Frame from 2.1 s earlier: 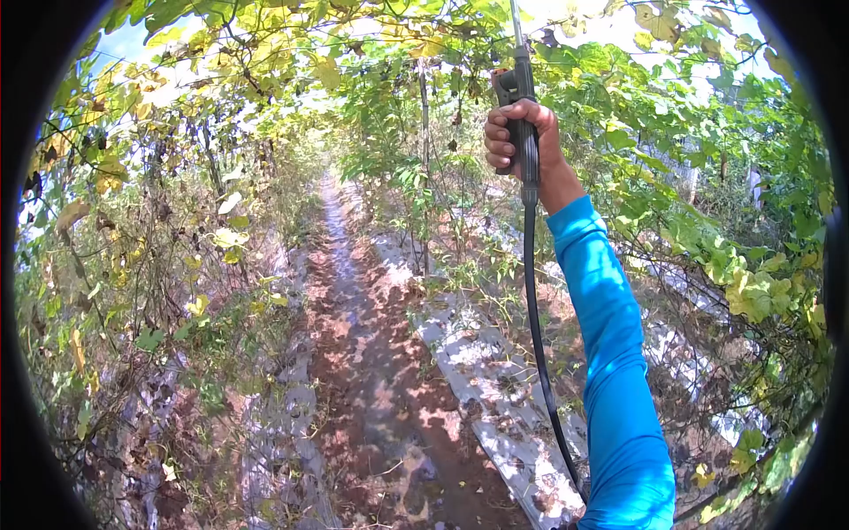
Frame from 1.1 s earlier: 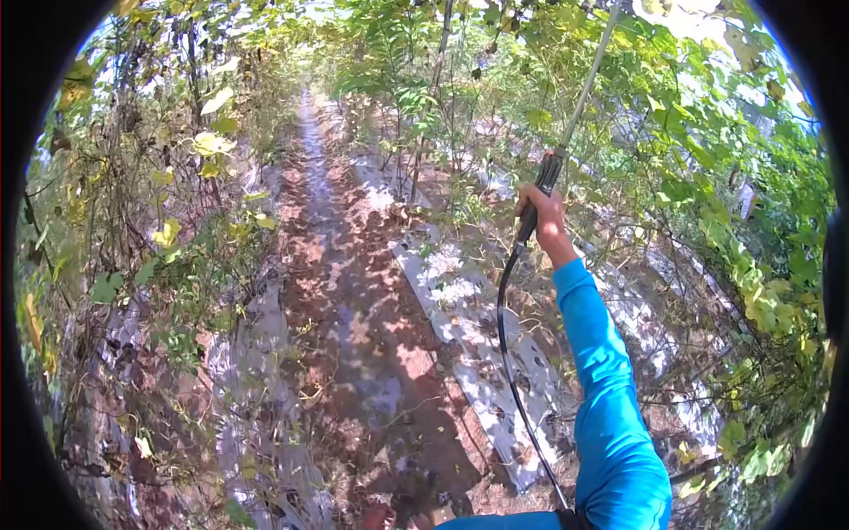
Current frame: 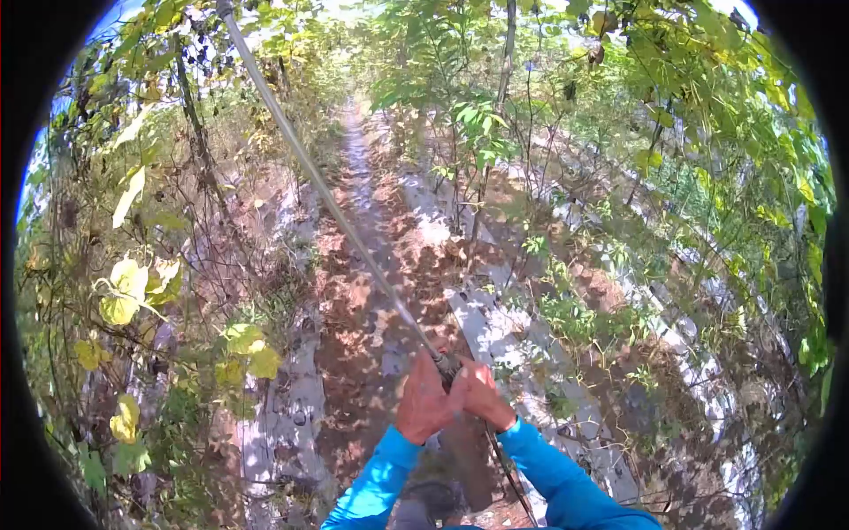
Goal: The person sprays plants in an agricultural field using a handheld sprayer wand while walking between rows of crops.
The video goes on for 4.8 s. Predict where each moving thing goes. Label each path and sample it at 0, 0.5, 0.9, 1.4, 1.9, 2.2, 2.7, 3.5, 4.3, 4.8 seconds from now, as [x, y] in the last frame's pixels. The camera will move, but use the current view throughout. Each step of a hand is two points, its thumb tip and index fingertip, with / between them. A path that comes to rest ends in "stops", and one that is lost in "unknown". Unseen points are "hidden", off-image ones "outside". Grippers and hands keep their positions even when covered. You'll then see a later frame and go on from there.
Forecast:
metal sprayer wand with black handle: [435, 355] [355, 220] [405, 182] [439, 166] [365, 148] [342, 143] [353, 81] [357, 59] [355, 67] [349, 64]
left hand: [458, 375]/[440, 344] [367, 219]/[356, 201] [413, 179]/[407, 165] [439, 168]/[437, 158] [378, 151]/[375, 147] [354, 148]/[348, 143] [356, 94]/[351, 92] [362, 69]/[349, 65] [358, 76]/[353, 74] [352, 71]/[355, 73]
right hand: [443, 381]/[451, 356] [390, 256]/[399, 234] [408, 215]/[421, 201] [423, 184]/[432, 179] [377, 163]/[379, 153] [350, 159]/[351, 153] [349, 108]/[347, 111] [356, 80]/[358, 85] [351, 88]/[352, 91] [347, 86]/[354, 80]

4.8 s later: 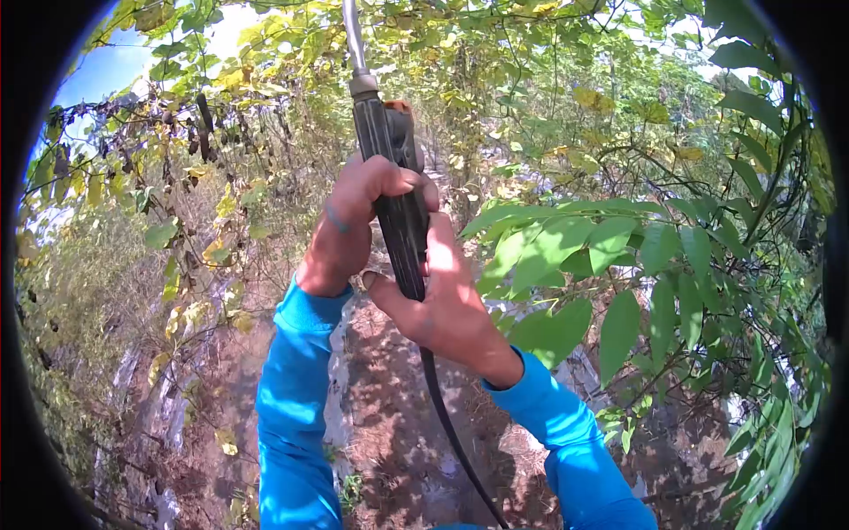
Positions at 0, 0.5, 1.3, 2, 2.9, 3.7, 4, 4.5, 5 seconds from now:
metal sprayer wand with black handle: [367, 103] [361, 123] [409, 112] [408, 174] [438, 381] [367, 254] [373, 196] [389, 192] [386, 173]
left hand: [395, 166]/[417, 176] [373, 182]/[411, 156] [415, 172]/[436, 163] [456, 238]/[426, 223] [444, 397]/[420, 373] [365, 258]/[352, 246] [372, 202]/[360, 195] [392, 190]/[383, 187] [390, 172]/[387, 170]
right hand: [374, 278]/[408, 220] [370, 298]/[413, 230] [421, 289]/[443, 244] [417, 346]/[394, 283] [423, 431]/[416, 421] [353, 300]/[351, 301] [361, 228]/[357, 231] [385, 218]/[382, 221] [386, 187]/[387, 187]

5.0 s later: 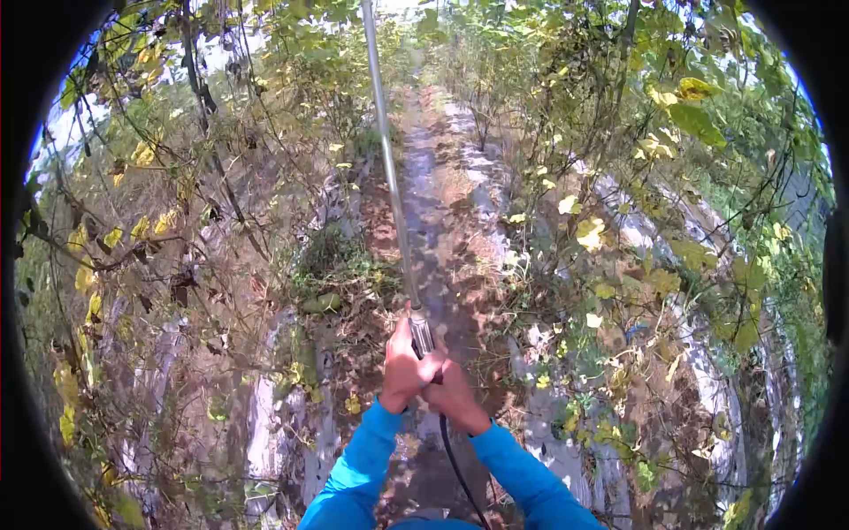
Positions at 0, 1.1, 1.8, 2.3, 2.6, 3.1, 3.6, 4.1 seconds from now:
metal sprayer wand with black handle: [419, 326] [399, 53] [402, 20] [399, 20] [407, 21] [409, 21] [406, 30] [404, 31]
left hand: [439, 348]/[426, 322] [409, 64]/[415, 64] [406, 26]/[419, 25] [396, 28]/[402, 28] [411, 25]/[415, 32] [410, 51]/[409, 45] [411, 35]/[408, 38] [410, 38]/[400, 39]
right hand: [416, 389]/[418, 372] [401, 97]/[418, 86] [393, 60]/[414, 52] [396, 60]/[412, 54] [405, 59]/[411, 58] [412, 65]/[410, 73] [411, 63]/[400, 64] [401, 55]/[395, 64]

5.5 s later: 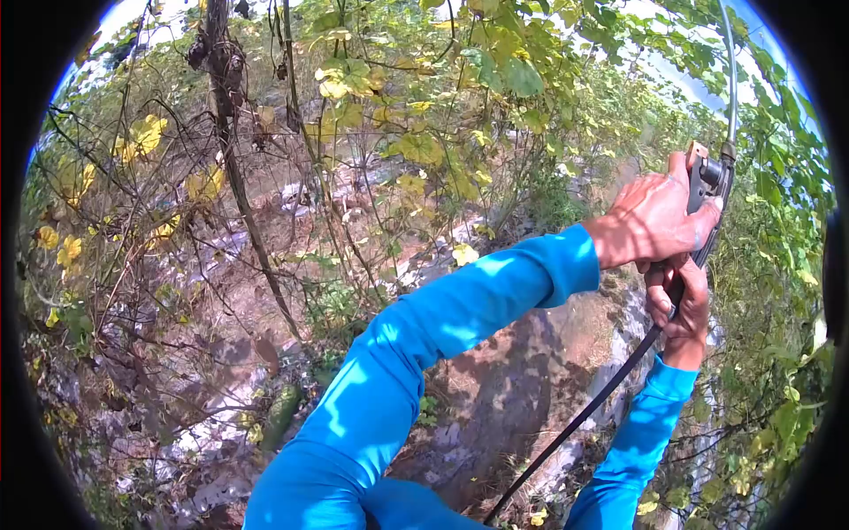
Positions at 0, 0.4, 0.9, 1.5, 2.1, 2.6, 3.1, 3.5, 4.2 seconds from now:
metal sprayer wand with black handle: [727, 162] [727, 169] [719, 198] [665, 266] [626, 291] [658, 254] [664, 225] [666, 213] [674, 204]
left hand: [711, 206]/[675, 165] [712, 220]/[669, 167] [699, 240]/[668, 196] [664, 277]/[656, 250] [638, 298]/[639, 296] [664, 260]/[662, 260] [672, 232]/[671, 233] [672, 218]/[672, 221] [677, 206]/[673, 208]
right hand: [679, 247]/[652, 261] [665, 239]/[648, 246] [661, 259]/[640, 261] [631, 291]/[633, 283] [621, 314]/[632, 309] [648, 265]/[659, 264] [658, 239]/[668, 236] [662, 227]/[670, 228] [663, 211]/[669, 210]

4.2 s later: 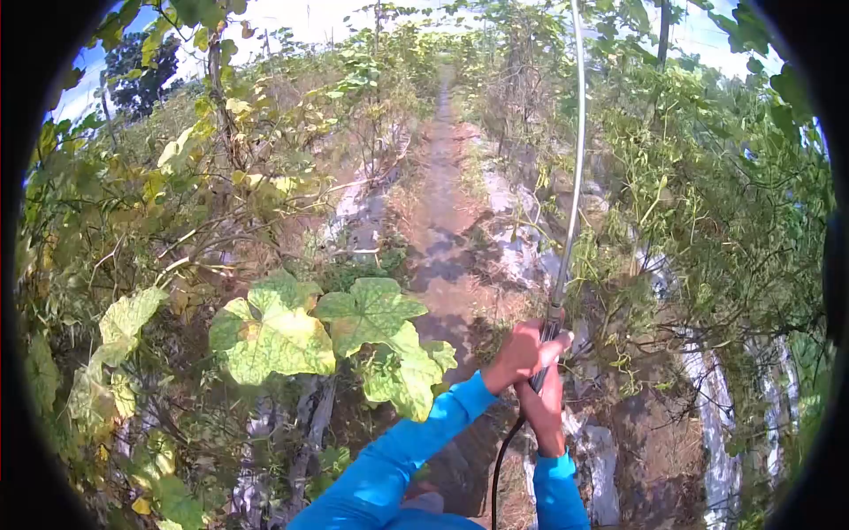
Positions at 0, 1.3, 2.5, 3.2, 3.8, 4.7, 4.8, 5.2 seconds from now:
metal sprayer wand with black handle: [553, 318] [429, 159] [448, 154] [461, 98] [449, 79] [432, 90] [435, 89] [446, 86]
left hand: [567, 340]/[554, 336] [379, 190]/[393, 198] [454, 151]/[447, 144] [461, 98]/[462, 96] [449, 79]/[446, 78] [436, 86]/[431, 87] [439, 87]/[435, 86] [447, 86]/[449, 86]
right hand: [517, 376]/[539, 349] [418, 190]/[413, 200] [444, 162]/[447, 155] [453, 110]/[456, 108] [439, 92]/[440, 90] [430, 100]/[430, 98] [432, 97]/[433, 95] [443, 92]/[446, 90]

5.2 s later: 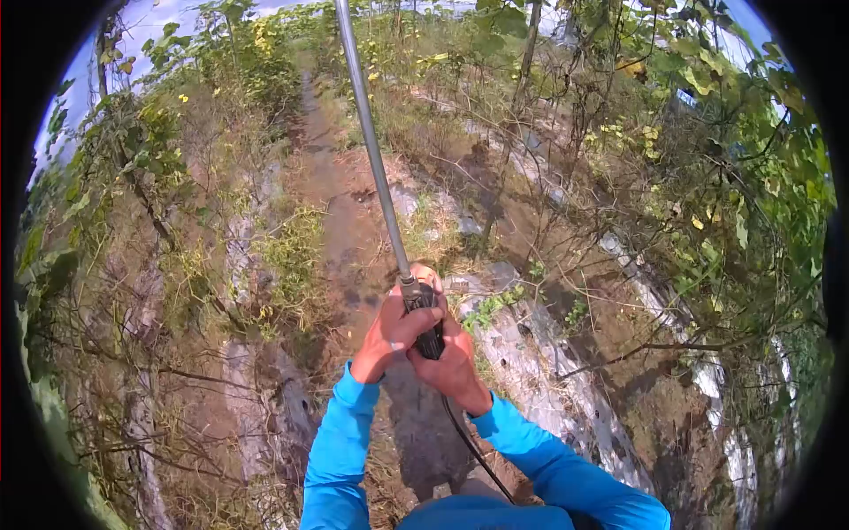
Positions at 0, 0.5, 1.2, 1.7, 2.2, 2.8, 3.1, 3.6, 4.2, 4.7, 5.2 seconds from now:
metal sprayer wand with black handle: [410, 290] [402, 162] [417, 60] [387, 47] [350, 53] [332, 64] [319, 67] [318, 71] [345, 58] [353, 50] [351, 37]
left hand: [436, 313]/[435, 292] [424, 173]/[419, 165] [432, 73]/[427, 70] [391, 64]/[385, 67] [352, 69]/[349, 66] [324, 77]/[321, 77] [317, 74]/[310, 68] [320, 75]/[320, 74] [336, 64]/[338, 64] [355, 57]/[356, 56] [354, 44]/[355, 44]
right hand: [407, 345]/[419, 315] [412, 203]/[420, 187] [421, 94]/[429, 96] [387, 73]/[387, 78] [352, 73]/[349, 78] [332, 88]/[324, 87] [321, 90]/[315, 91] [320, 84]/[320, 83] [340, 70]/[344, 69] [353, 61]/[358, 62] [353, 48]/[357, 49]

